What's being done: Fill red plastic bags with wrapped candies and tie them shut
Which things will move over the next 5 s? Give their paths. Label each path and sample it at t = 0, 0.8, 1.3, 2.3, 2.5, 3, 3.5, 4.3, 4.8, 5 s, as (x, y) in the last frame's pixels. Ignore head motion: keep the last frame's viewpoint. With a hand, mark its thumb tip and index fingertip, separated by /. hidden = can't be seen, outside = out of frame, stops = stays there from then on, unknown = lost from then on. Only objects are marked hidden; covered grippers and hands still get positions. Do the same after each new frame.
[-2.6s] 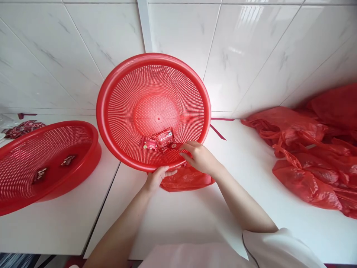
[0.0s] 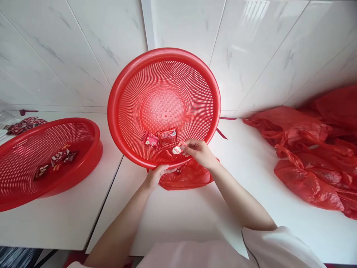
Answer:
large red plastic colander: (164, 109) (165, 109) (150, 104) (196, 120) (182, 112) (147, 101) (149, 101) (153, 103) (166, 109) (171, 111)
dark red candy with round logo: (177, 150) (178, 150) (192, 159) hidden hidden (193, 165) stops
pink and red candy packet: (151, 140) (151, 139) (142, 138) (170, 156) (179, 150) (181, 151) (184, 146) (183, 146) (186, 143) (185, 143)
red and gold candy packet: (168, 137) (167, 136) (158, 133) (184, 145) (177, 138) (157, 133) (159, 134) (161, 134) (167, 137) (168, 138)
left hand: (169, 164)/(170, 152) (169, 163)/(170, 151) (162, 160)/(165, 151) (181, 175)/(183, 165) (174, 168)/(177, 159) (161, 160)/(164, 150) (161, 160)/(163, 152) (162, 160)/(166, 153) (167, 163)/(171, 154) (169, 164)/(171, 151)
right hand: (181, 147)/(180, 149) (184, 151)/(179, 136) (192, 163)/(185, 164) (170, 161)/(164, 149) (181, 143)/(176, 149) (179, 154)/(175, 147) (183, 144)/(189, 157) (185, 148)/(191, 163) (180, 147)/(174, 154) (179, 150)/(173, 154)

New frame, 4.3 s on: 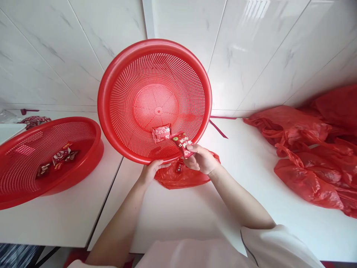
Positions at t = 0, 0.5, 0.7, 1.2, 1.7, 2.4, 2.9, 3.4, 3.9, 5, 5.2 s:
large red plastic colander: (155, 102) (167, 107) (172, 109) (169, 109) (138, 99) (134, 96) (184, 116) (190, 114) (178, 110) stops
pink and red candy packet: (184, 144) (187, 141) (186, 142) (187, 143) (183, 151) (179, 162) hidden hidden hidden hidden hidden
red and gold candy packet: (162, 133) (168, 136) (169, 137) (168, 136) (155, 131) (157, 131) (179, 142) (180, 145) (195, 131) (193, 146) (195, 138)
left hand: (163, 159)/(167, 151) (168, 161)/(171, 152) (170, 162)/(171, 150) (169, 161)/(172, 151) (160, 157)/(163, 150) (162, 159)/(163, 152) (178, 169)/(182, 159) (181, 173)/(188, 167) (176, 168)/(182, 163) (174, 166)/(178, 158) (173, 166)/(178, 159)
right hand: (185, 147)/(192, 161) (181, 146)/(174, 152) (180, 148)/(174, 152) (182, 145)/(174, 149) (178, 153)/(177, 163) (187, 150)/(187, 155) (175, 160)/(176, 141) (189, 145)/(183, 142) (198, 133)/(197, 132) (195, 133)/(195, 145) (202, 126)/(196, 139)

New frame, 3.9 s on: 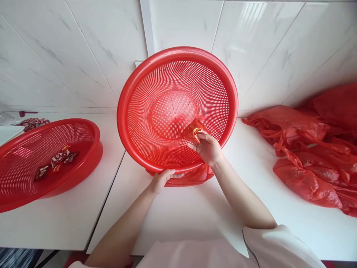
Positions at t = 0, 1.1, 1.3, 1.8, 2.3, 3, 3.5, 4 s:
large red plastic colander: (177, 111) (176, 110) (175, 111) (177, 112) (180, 114) (175, 113) (149, 105) (132, 104)
red and gold candy packet: (194, 132) (192, 146) (194, 139) (196, 139) (174, 148) (174, 154) (179, 148) (185, 163)
left hand: (175, 169)/(182, 164) (173, 167)/(177, 158) (173, 167)/(177, 160) (173, 167)/(178, 159) (174, 167)/(177, 157) (172, 162)/(174, 151) (161, 155)/(163, 148) (155, 152)/(155, 143)
right hand: (197, 133)/(196, 133) (194, 134)/(194, 146) (201, 127)/(195, 140) (190, 137)/(195, 132) (183, 147)/(179, 148) (180, 148)/(176, 153) (182, 153)/(181, 146) (188, 156)/(190, 159)

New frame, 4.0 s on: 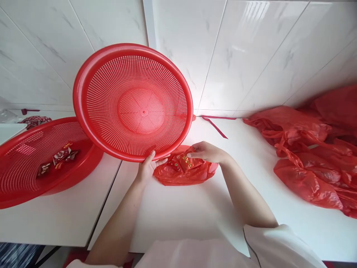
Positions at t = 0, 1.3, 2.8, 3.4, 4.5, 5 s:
large red plastic colander: (133, 103) (145, 104) (179, 89) (223, 56) outside (45, 162)
smaller red plastic colander: (47, 159) (47, 159) (47, 159) (62, 152) hidden hidden
red and gold candy packet: (185, 162) (190, 154) (189, 162) stops
left hand: (156, 151)/(156, 142) (160, 153)/(163, 148) (126, 164)/(106, 151) (84, 179)/(61, 182) unknown
right hand: (189, 155)/(190, 158) (195, 137)/(201, 146) (214, 131)/(224, 119) (247, 119)/(266, 107) (101, 202)/(97, 185) (96, 165)/(97, 155)

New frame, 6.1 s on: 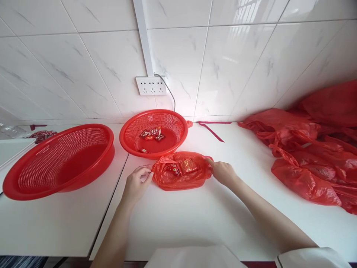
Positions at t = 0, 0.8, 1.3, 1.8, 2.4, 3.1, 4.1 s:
red plastic bag with candies: (182, 170) (182, 181) (169, 182) (169, 177) (173, 161) (166, 164) (182, 152)
left hand: (153, 173)/(153, 174) (167, 159)/(162, 123) (173, 152)/(176, 163) (167, 147)/(177, 153) (168, 155)/(169, 162) (166, 146)/(162, 150) (125, 134)/(124, 155)
right hand: (213, 167)/(208, 163) (208, 128)/(205, 130) (181, 160)/(174, 153) (181, 155)/(180, 153) (185, 142)/(174, 135) (185, 138)/(184, 134) (260, 110)/(235, 119)

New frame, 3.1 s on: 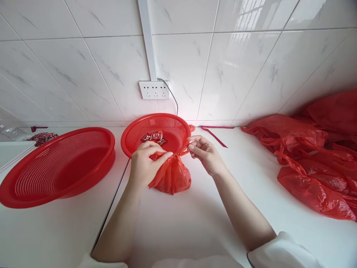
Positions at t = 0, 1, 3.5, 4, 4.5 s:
red plastic bag with candies: (171, 174) (190, 162) hidden hidden hidden
stack of empty red plastic bags: (283, 133) (283, 133) (272, 133) (257, 136) (242, 139)
left hand: (170, 153)/(166, 157) (128, 140)/(126, 163) (172, 166)/(169, 173) (175, 167)/(171, 174) (178, 170)/(176, 175)
right hand: (190, 145)/(189, 141) (272, 119)/(243, 126) (239, 132)/(239, 131) unknown

